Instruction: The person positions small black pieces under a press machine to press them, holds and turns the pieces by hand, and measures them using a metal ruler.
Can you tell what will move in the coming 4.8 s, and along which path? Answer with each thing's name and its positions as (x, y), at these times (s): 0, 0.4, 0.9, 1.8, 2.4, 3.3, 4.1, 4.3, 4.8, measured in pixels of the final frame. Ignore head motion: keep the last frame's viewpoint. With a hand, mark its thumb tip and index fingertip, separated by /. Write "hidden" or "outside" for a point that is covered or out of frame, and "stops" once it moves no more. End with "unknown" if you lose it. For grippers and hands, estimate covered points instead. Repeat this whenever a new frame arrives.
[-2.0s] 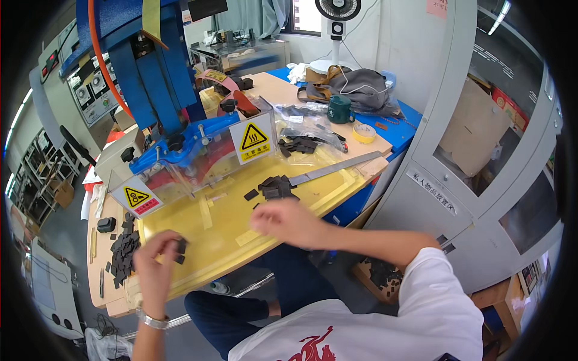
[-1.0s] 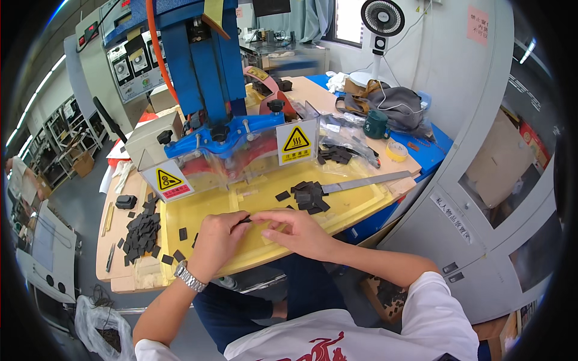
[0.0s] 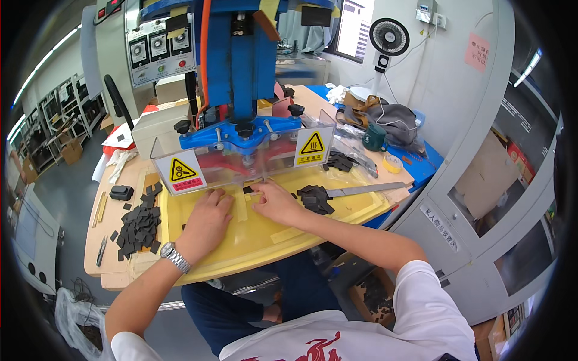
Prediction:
left hand: (228, 217)/(231, 199) (238, 206)/(242, 189) (236, 207)/(243, 189) (234, 206)/(241, 189) (233, 208)/(244, 191) (232, 205)/(241, 190) (229, 208)/(239, 190) (238, 245)/(254, 226) (283, 309)/(294, 299)
right hand: (254, 206)/(254, 185) (257, 208)/(255, 186) (256, 207)/(255, 187) (256, 205)/(253, 187) (259, 205)/(253, 192) (262, 200)/(257, 195) (280, 205)/(273, 200) (327, 205)/(322, 200) (325, 208)/(330, 200)

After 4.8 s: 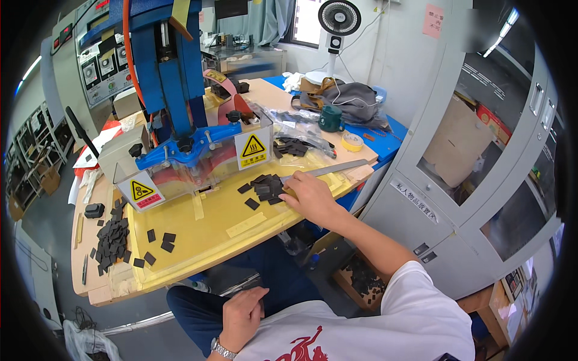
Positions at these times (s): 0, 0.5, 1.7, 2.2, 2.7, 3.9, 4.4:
small black rectangular piece: hidden (277, 196) (233, 275) (233, 275) (235, 281) (113, 235) hidden
left hand: (257, 304)/(266, 293) (252, 304)/(261, 296) (227, 282)/(235, 286) (223, 279)/(231, 279) (223, 279)/(228, 281) (113, 236)/(110, 234) (117, 236)/(114, 239)
right hand: (284, 197)/(288, 188) (282, 199)/(284, 193) (243, 272)/(233, 265) (244, 273)/(233, 263) (244, 279)/(243, 282) (238, 219)/(235, 214) (222, 225)/(218, 224)

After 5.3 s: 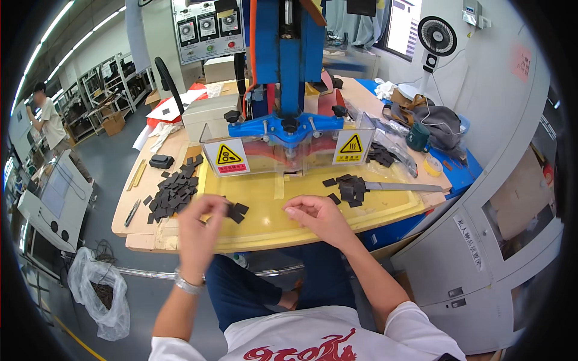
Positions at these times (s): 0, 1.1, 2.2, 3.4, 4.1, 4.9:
small black rectangular piece: (291, 173) (291, 173) (289, 171) hidden (311, 207) (311, 207)
small black rectangular piece: (226, 208) (295, 220) (283, 208) (289, 186) (287, 171) (290, 170)
left hand: (219, 206)/(220, 204) (293, 227)/(296, 211) (287, 214)/(282, 203) (289, 193)/(291, 188) (258, 198)/(262, 180) (277, 186)/(281, 169)
right hand: (289, 212)/(288, 209) (296, 220)/(293, 222) (295, 169)/(295, 174) (300, 204)/(292, 187) (292, 185)/(292, 168) (294, 189)/(296, 169)

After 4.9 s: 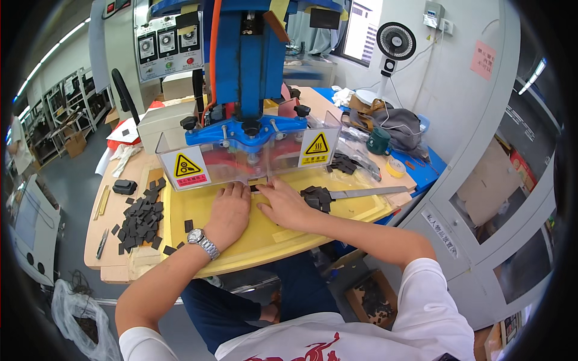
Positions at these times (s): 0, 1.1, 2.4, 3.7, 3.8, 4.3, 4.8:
small black rectangular piece: (279, 222) (279, 222) (279, 222) (278, 219) (277, 219) (280, 216) (265, 265)
left hand: (243, 204)/(246, 186) (238, 204)/(247, 188) (236, 205)/(245, 188) (237, 271)/(252, 257) (248, 286)/(266, 274) (259, 297)/(273, 288) (259, 269)/(262, 268)
right hand: (260, 206)/(260, 185) (262, 206)/(258, 187) (266, 203)/(259, 185) (283, 224)/(278, 209) (281, 224)/(278, 210) (285, 220)/(287, 212) (271, 264)/(270, 256)

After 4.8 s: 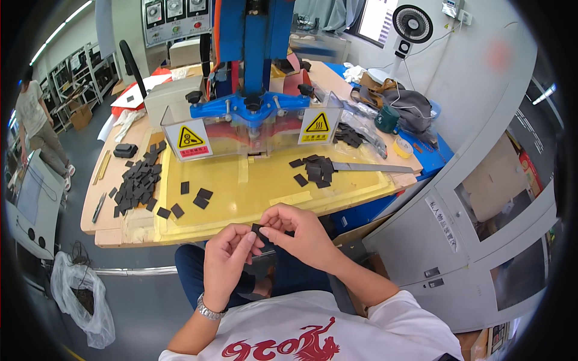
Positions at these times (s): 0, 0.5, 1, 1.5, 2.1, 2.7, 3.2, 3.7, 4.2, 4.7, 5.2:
small black rectangular piece: (259, 232) (256, 244) (254, 243) (253, 254) (255, 249) (254, 244) (257, 239) (312, 168) hidden hidden hidden
small black rectangular piece: (201, 202) (201, 202) (201, 202) (201, 202) (201, 202) (201, 202) (201, 202) (201, 202) (200, 200) (227, 213) (251, 225)
left hand: (252, 235)/(256, 235) (243, 243)/(247, 250) (239, 243)/(245, 247) (245, 246)/(248, 251) (245, 251)/(246, 254) (250, 255)/(244, 238) (247, 251)/(242, 236) (186, 234)/(185, 227) (200, 207)/(195, 190) (216, 214)/(215, 210) (239, 228)/(242, 228)
right hand: (264, 231)/(265, 223) (263, 241)/(259, 247) (262, 244)/(260, 247) (259, 253)/(261, 255) (261, 251)/(255, 241) (263, 251)/(257, 236) (269, 240)/(265, 225) (310, 179)/(311, 162) (241, 197)/(237, 189) (236, 212)/(233, 211) (261, 224)/(261, 230)

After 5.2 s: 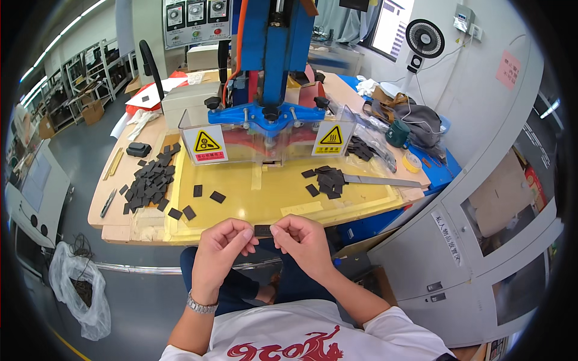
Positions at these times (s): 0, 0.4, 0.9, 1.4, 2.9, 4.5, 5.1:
small black rectangular piece: (269, 162) (269, 162) (269, 162) (269, 162) (270, 163) (298, 183) (310, 174)
small black rectangular piece: (263, 231) (258, 243) (263, 242) (262, 239) (243, 189) (249, 196) (263, 181)
left hand: (251, 233)/(253, 234) (250, 234)/(251, 237) (256, 246)/(256, 244) (253, 242)/(253, 230) (234, 186)/(238, 186) (239, 193)/(240, 193) (254, 179)/(254, 177)
right hand: (272, 231)/(272, 237) (264, 251)/(262, 259) (269, 242)/(268, 247) (273, 240)/(270, 246) (274, 160)/(274, 165) (307, 182)/(306, 185) (275, 201)/(269, 182)

